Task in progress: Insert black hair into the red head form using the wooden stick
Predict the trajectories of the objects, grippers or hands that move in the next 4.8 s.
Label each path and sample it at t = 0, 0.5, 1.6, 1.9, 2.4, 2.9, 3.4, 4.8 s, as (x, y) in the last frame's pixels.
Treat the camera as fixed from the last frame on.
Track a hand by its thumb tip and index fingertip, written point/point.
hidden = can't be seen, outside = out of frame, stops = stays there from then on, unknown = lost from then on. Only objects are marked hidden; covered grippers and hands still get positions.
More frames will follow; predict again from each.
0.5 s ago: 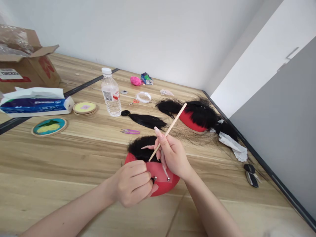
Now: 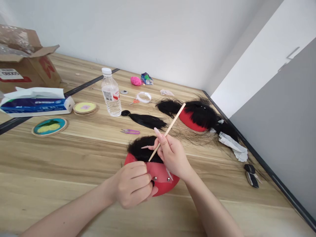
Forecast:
wooden stick: (167, 132) (165, 132) (176, 137) (179, 140) (180, 143) (182, 145) (178, 141) (176, 140)
small lock of black hair: (153, 183) (154, 185) (152, 194) (153, 196) (154, 197) (153, 195) (153, 192) (154, 191)
left hand: (155, 183)/(144, 192) (154, 185)/(146, 195) (156, 193)/(144, 199) (156, 196)/(145, 200) (157, 199)/(144, 202) (159, 194)/(144, 199) (155, 190)/(145, 196) (156, 190)/(147, 196)
right hand: (158, 133)/(154, 150) (155, 136)/(153, 150) (169, 133)/(159, 156) (171, 132)/(160, 157) (168, 136)/(158, 160) (167, 140)/(159, 164) (168, 135)/(160, 159) (174, 128)/(161, 155)

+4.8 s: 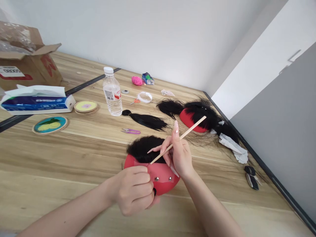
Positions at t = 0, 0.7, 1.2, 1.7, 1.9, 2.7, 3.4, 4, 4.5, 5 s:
wooden stick: (178, 140) (174, 136) (173, 135) (174, 134) (174, 134) (171, 133) (175, 131) (181, 131) (179, 133) (183, 132)
small lock of black hair: (155, 191) (150, 185) (148, 179) (149, 179) (149, 179) (149, 180) (149, 181) stops
left hand: (157, 190)/(148, 196) (150, 186)/(147, 195) (148, 181)/(145, 190) (149, 180)/(147, 192) unknown
right hand: (176, 128)/(163, 155) (169, 128)/(163, 147) (170, 127)/(163, 144) (171, 126)/(163, 144) (171, 125)/(162, 143) (164, 129)/(162, 141) (166, 127)/(162, 138) (164, 128)/(160, 137) (163, 130)/(162, 141) (165, 129)/(167, 138)

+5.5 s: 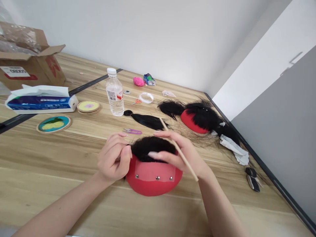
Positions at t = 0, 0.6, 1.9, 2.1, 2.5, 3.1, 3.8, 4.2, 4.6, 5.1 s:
wooden stick: (178, 149) (170, 150) (160, 156) (164, 155) (170, 149) (163, 154) (164, 161) (168, 154) (161, 156) (161, 156)
left hand: (127, 147)/(129, 160) (138, 152)/(137, 159) (144, 154)/(145, 155) (140, 157)/(147, 162) (132, 152)/(139, 161) (139, 148)/(143, 153) (141, 160)/(150, 167) (131, 144)/(137, 156) (124, 134)/(130, 143) (126, 137)/(133, 146)
right hand: (156, 153)/(156, 138) (152, 143)/(151, 144) (157, 153)/(144, 153) (163, 149)/(148, 150) (170, 141)/(156, 145) (162, 151)/(146, 148) (160, 149)/(147, 154) (165, 142)/(155, 145) (147, 163)/(148, 141) (149, 151)/(146, 146)

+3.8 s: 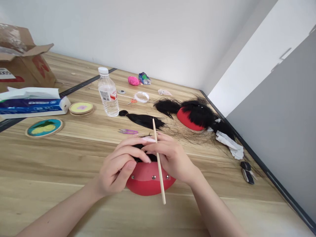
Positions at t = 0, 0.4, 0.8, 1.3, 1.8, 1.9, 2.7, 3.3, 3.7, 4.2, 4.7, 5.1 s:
wooden stick: (159, 161) (163, 153) (156, 156) (156, 156) (153, 156) (153, 156) (161, 152) (166, 147) (177, 141) (202, 133) (168, 130) (164, 129)
small lock of black hair: hidden hidden (110, 149) (112, 153) (113, 153) (115, 153) (120, 159) (126, 161) (131, 162) (128, 163) (125, 164) (125, 163)
left hand: (134, 161)/(144, 167) (124, 145)/(131, 157) (117, 135)/(124, 144) (119, 138)/(127, 147) (121, 139)/(128, 149) (121, 140)/(128, 151) (127, 147)/(132, 155) (128, 157)/(133, 165) (130, 167)/(134, 169) (135, 156)/(141, 164) (134, 153)/(139, 163) (133, 152)/(140, 162)
right hand: (154, 149)/(142, 155) (160, 141)/(149, 145) (142, 163)/(143, 141) (144, 151)/(141, 146) (136, 161)/(140, 143) (137, 159)/(139, 143) (142, 157)/(143, 140) (151, 141)/(148, 139) (165, 131)/(161, 133) (168, 134)/(165, 134) (154, 136)/(153, 149) (151, 140)/(150, 151)

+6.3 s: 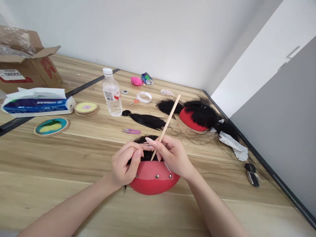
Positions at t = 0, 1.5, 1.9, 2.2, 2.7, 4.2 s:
wooden stick: (165, 128) (169, 129) (172, 131) (175, 133) (176, 134) (172, 132)
small lock of black hair: (129, 162) (128, 163) (137, 164) (146, 177) (148, 168) (150, 181)
left hand: (137, 150)/(142, 161) (136, 151)/(141, 162) (139, 170)/(136, 170) (152, 191)/(140, 180) (149, 166)/(144, 172) (149, 183)/(145, 195)
right hand: (151, 140)/(153, 151) (156, 137)/(154, 152) (158, 135)/(156, 153) (161, 136)/(157, 155) (162, 136)/(157, 155) (162, 131)/(157, 151)

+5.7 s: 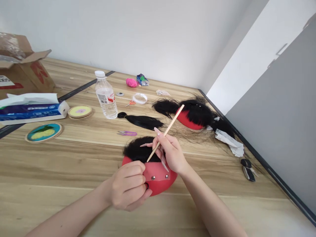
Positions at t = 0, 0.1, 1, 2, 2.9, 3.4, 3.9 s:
wooden stick: (165, 133) (168, 134) (175, 143) (179, 147) (175, 146) (174, 144) (175, 142)
small lock of black hair: (147, 186) (146, 189) hidden (148, 193) stops
right hand: (157, 130)/(155, 151) (159, 131)/(155, 152) (161, 130)/(157, 159) (160, 138)/(156, 165) (163, 133)/(155, 162) (167, 129)/(155, 165) (166, 129)/(154, 163)

